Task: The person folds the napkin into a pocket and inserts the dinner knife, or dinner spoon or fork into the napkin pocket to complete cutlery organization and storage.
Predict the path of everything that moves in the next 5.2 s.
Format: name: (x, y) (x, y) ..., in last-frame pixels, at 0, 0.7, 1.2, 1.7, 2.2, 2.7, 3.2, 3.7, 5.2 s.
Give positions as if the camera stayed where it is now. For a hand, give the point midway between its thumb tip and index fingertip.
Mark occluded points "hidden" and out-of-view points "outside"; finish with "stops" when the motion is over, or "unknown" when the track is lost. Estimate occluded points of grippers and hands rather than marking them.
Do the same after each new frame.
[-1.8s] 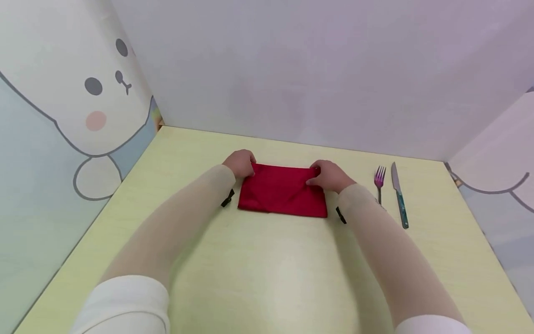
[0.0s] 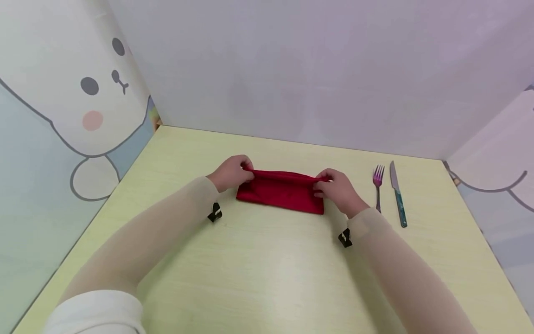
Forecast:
red cloth napkin: (281, 191) (283, 195) (283, 196) (283, 196) (283, 196) (283, 197) (281, 199) (282, 199) (282, 206)
left hand: (252, 174) (247, 184) (249, 187) (247, 189) (249, 190) (248, 188) (273, 208) (272, 215) (265, 230)
right hand: (318, 183) (320, 200) (322, 205) (323, 209) (298, 202) (289, 213) (286, 215) (291, 216) (286, 222)

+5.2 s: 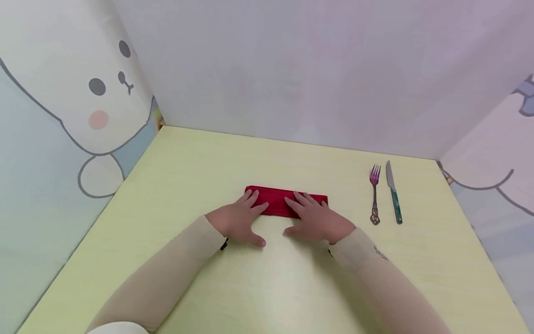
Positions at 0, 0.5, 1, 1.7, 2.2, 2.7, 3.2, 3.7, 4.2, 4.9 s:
red cloth napkin: (283, 203) (284, 203) (284, 199) (281, 199) (284, 200) (284, 200) (276, 202) (278, 203) (278, 198) (264, 197)
left hand: (266, 226) (265, 223) (263, 218) (251, 202) (248, 199) (235, 192) (245, 198) (250, 205) (246, 202) (246, 200)
right hand: (286, 218) (286, 218) (276, 217) (274, 221) (267, 209) (262, 204) (267, 190) (266, 190) (259, 213) (254, 211)

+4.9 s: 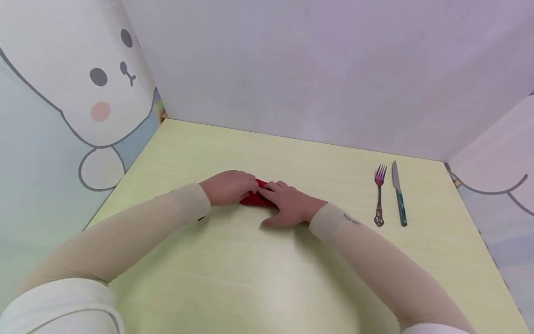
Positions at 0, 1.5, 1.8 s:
right hand: (256, 210) (260, 222) (256, 219)

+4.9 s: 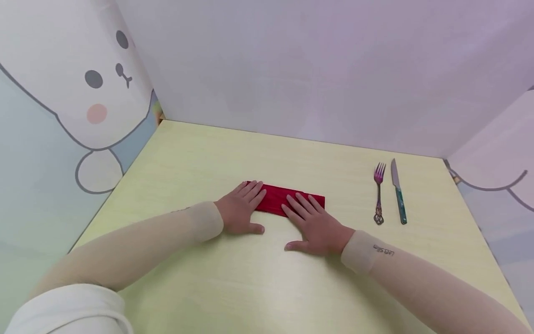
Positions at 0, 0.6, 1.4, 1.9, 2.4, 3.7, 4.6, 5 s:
left hand: (265, 213) (259, 220) (255, 205) (249, 196) (249, 187) (267, 229) (263, 223) (258, 217)
right hand: (285, 229) (294, 225) (300, 213) (308, 213) (317, 203) (288, 232) (292, 237) (292, 239)

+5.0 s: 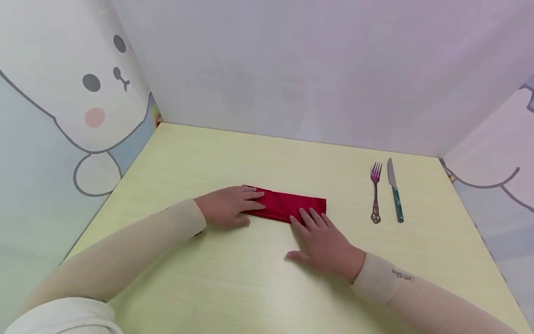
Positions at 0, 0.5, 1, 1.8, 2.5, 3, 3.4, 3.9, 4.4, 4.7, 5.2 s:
right hand: (289, 239) (295, 234) (293, 209) (290, 208) (288, 207) (292, 209) (308, 208) (351, 189) (395, 178) (386, 184) (376, 189)

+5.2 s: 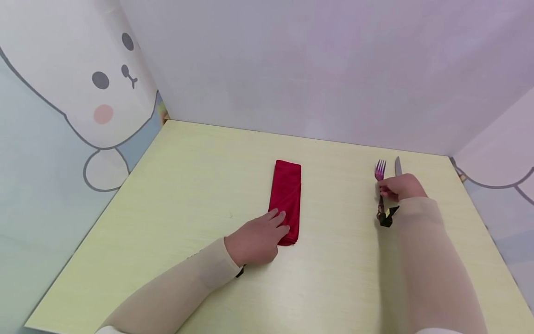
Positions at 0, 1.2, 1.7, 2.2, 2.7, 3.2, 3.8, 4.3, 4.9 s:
iridescent purple fork: (380, 187) (378, 181) (361, 180) (330, 178) (301, 170) (289, 164) (278, 172) (281, 177) (279, 186)
right hand: (382, 187) (380, 178) (362, 174) (332, 169) (302, 159) (292, 154) (279, 163) (281, 168) (281, 178)

